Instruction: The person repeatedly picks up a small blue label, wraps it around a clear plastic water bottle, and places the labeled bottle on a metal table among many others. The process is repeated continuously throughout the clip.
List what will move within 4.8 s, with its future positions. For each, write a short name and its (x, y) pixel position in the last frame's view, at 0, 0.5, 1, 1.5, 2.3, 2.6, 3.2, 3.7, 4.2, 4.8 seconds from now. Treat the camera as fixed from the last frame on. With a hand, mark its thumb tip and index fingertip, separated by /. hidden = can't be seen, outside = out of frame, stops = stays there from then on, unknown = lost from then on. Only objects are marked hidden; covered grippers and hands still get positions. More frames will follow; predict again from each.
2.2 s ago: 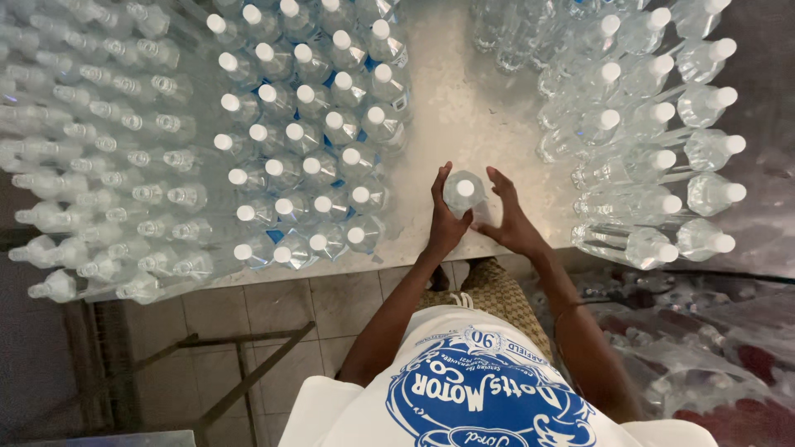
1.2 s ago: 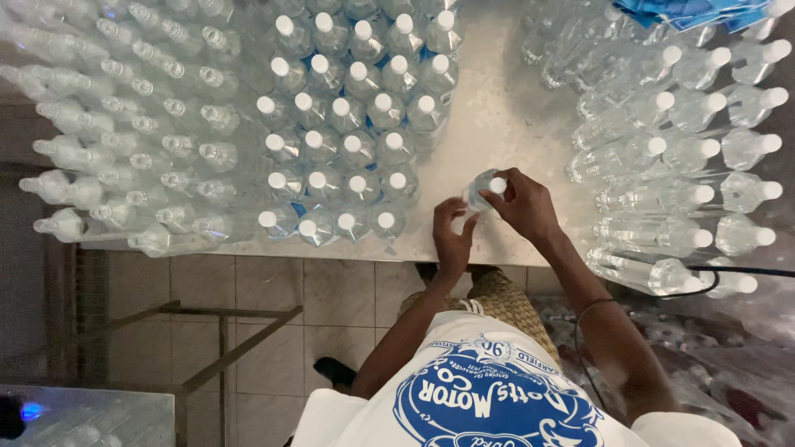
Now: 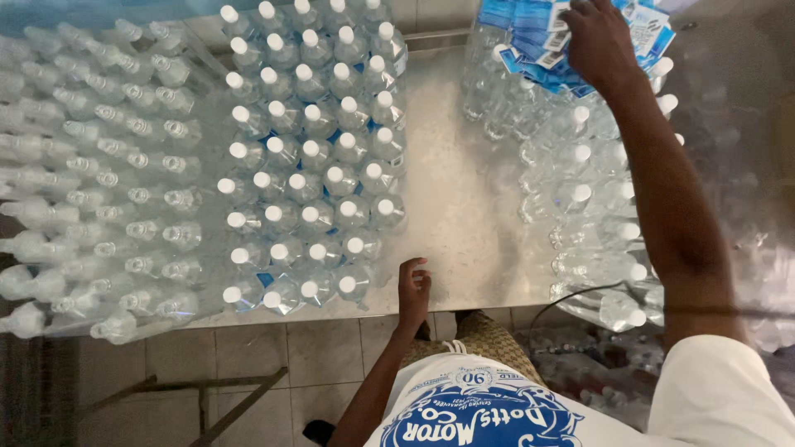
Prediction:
clear water bottle with white cap: (558, 200) (558, 200) (558, 200) (526, 223) (463, 262) (463, 262) (463, 262) (471, 257) stops
blue and white sleeve label: (555, 31) (564, 36) (471, 284) (440, 309) (435, 288) (444, 292) (461, 273) (474, 256) (473, 258) (474, 266)
left hand: (425, 273)/(426, 260) (463, 247)/(464, 235) (466, 278)/(467, 254) (440, 305)/(436, 290) (438, 273)/(433, 265) (453, 275)/(442, 271) (448, 261)/(456, 258) (457, 243)/(465, 232) stops
right hand: (580, 36)/(559, 12) (581, 29)/(577, 26) (515, 257)/(503, 244) (519, 215)/(539, 208) (468, 258)/(471, 247) (453, 288)/(458, 259) (485, 278)/(485, 268) (490, 264)/(489, 256) (474, 278)/(486, 246) (459, 273)/(488, 244)

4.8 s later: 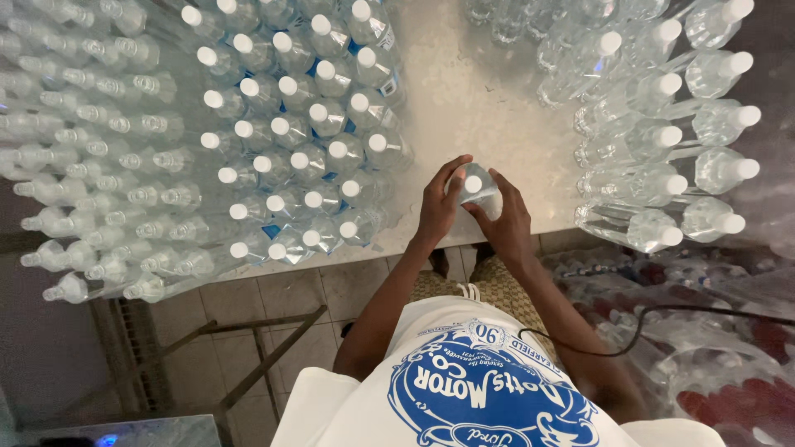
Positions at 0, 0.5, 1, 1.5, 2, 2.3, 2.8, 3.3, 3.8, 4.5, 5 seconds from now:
clear water bottle with white cap: (475, 187) (474, 188) (474, 189) (473, 189) (472, 189) (472, 188) (473, 190) (450, 197) (397, 193) stops
left hand: (461, 172)/(470, 156) (469, 192)/(466, 159) (454, 182)/(465, 161) (450, 180)/(464, 159) (441, 184)/(464, 161) (441, 184)/(462, 159) (437, 188)/(450, 166) (446, 228)/(436, 205) (415, 213)/(416, 200) (448, 211)/(453, 200) (458, 196)/(465, 187)
right hand: (463, 206)/(493, 170) (456, 215)/(502, 166) (454, 213)/(493, 165) (452, 207)/(490, 167) (450, 208)/(489, 168) (453, 208)/(490, 170) (454, 216)/(491, 168) (436, 208)/(442, 190) (395, 207)/(391, 181) outside outside

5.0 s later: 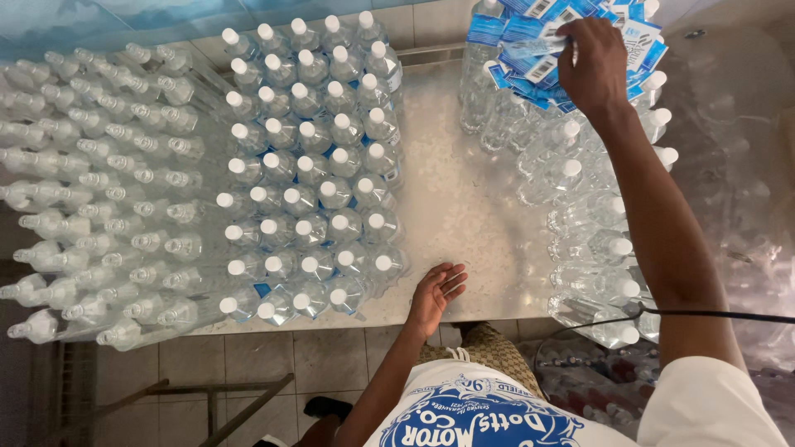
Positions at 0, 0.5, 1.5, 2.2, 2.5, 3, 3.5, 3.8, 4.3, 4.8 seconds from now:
clear water bottle with white cap: (550, 180) (550, 180) (490, 228) (472, 255) stops
blue and white sleeve label: (544, 47) (503, 271) (436, 301) (437, 282) (445, 285) (442, 300) (460, 296) (453, 286) (455, 288) (475, 278)
left hand: (444, 274)/(451, 266) (495, 278)/(495, 250) (434, 303)/(431, 294) (434, 280)/(437, 269) (443, 285)/(442, 271) (443, 295)/(436, 270) (459, 303)/(461, 290) (430, 282)/(429, 252) (435, 270)/(447, 254) (455, 255)/(463, 239)
right hand: (573, 41)/(560, 34) (515, 281)/(511, 261) (501, 219)/(515, 209) (479, 276)/(466, 267) (463, 291)/(461, 288) (454, 302)/(470, 304) (462, 296)/(485, 306) (447, 312)/(473, 319) (453, 325)/(474, 305) (497, 273)/(498, 256)

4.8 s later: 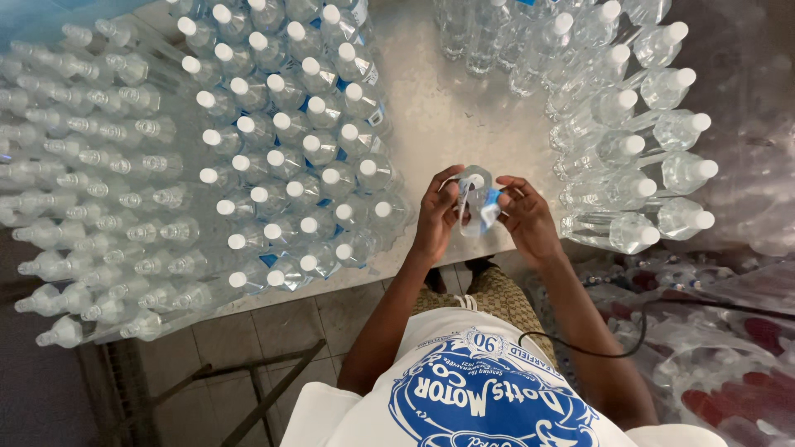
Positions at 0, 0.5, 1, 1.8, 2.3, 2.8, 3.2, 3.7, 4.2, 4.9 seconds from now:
clear water bottle with white cap: (476, 185) (476, 185) (477, 186) (478, 189) (477, 189) (475, 187) (478, 186) (480, 184) (478, 184) (457, 215)
blue and white sleeve label: (478, 206) (478, 184) (481, 181) (483, 199) (482, 203) (480, 205) (480, 205) hidden hidden hidden
left hand: (454, 186)/(460, 168) (476, 172)/(472, 159) (472, 159)/(473, 143) (460, 176)/(466, 158) (452, 172)/(470, 158) (449, 176)/(468, 162) (449, 174)/(462, 161) (446, 193)/(453, 174) (444, 188)/(453, 171) (443, 235)/(441, 227)
right hand: (501, 196)/(499, 179) (499, 168)/(496, 165) (507, 169)/(507, 156) (462, 206)/(508, 166) (462, 206)/(503, 169) (461, 204)/(498, 170) (458, 207)/(500, 170) (453, 199)/(503, 166) (451, 205)/(497, 170) (448, 226)/(454, 209)

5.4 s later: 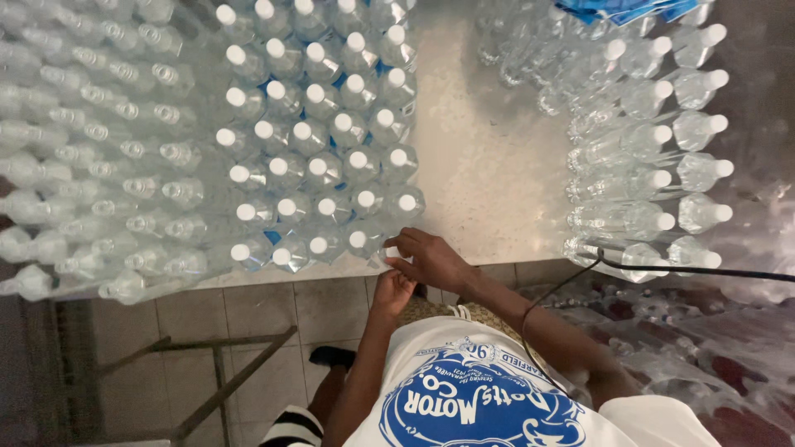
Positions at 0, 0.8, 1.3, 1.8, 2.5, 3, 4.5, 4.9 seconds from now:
clear water bottle with white cap: (624, 258) (624, 258) (624, 258) (617, 260) (487, 219) (480, 222) (492, 219) (491, 220)
blue and white sleeve label: hidden outside (525, 187) (500, 256) (469, 249) (478, 230) (495, 218) (493, 225)
left hand: (403, 262)/(400, 263) (463, 239)/(472, 232) (511, 188)/(485, 134) (499, 253)/(500, 237) (465, 246)/(464, 231) (488, 229)/(475, 220) (483, 193)/(489, 184) (479, 201)/(488, 191)
right hand: (388, 259)/(385, 245) outside/(590, 3) (553, 174)/(546, 157) (633, 254)/(657, 257) (501, 223)/(491, 207) (489, 245)/(497, 213) (484, 234)/(507, 205) (477, 240)/(512, 200)

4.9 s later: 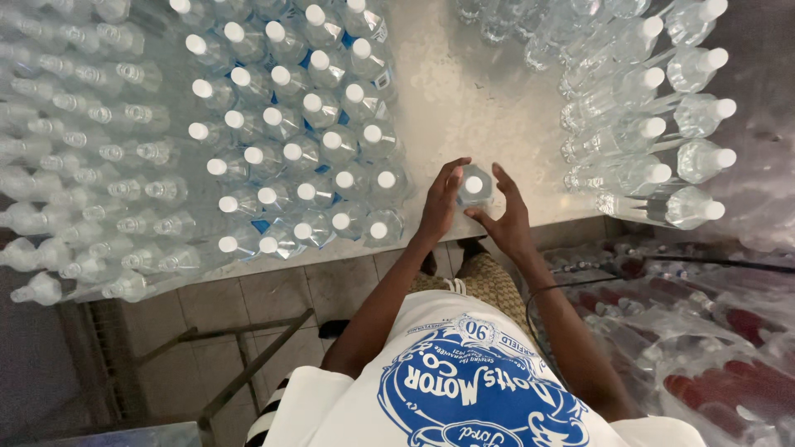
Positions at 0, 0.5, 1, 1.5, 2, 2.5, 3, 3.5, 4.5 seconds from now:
blue and white sleeve label: (477, 192) (478, 203) stops
left hand: (460, 169)/(470, 157) (455, 180)/(463, 161) (457, 191)/(457, 163) (480, 205)/(456, 163) (479, 208)/(456, 166) (470, 205)/(452, 164) (463, 201)/(449, 164) (445, 194)/(453, 167) (456, 204)/(451, 167)

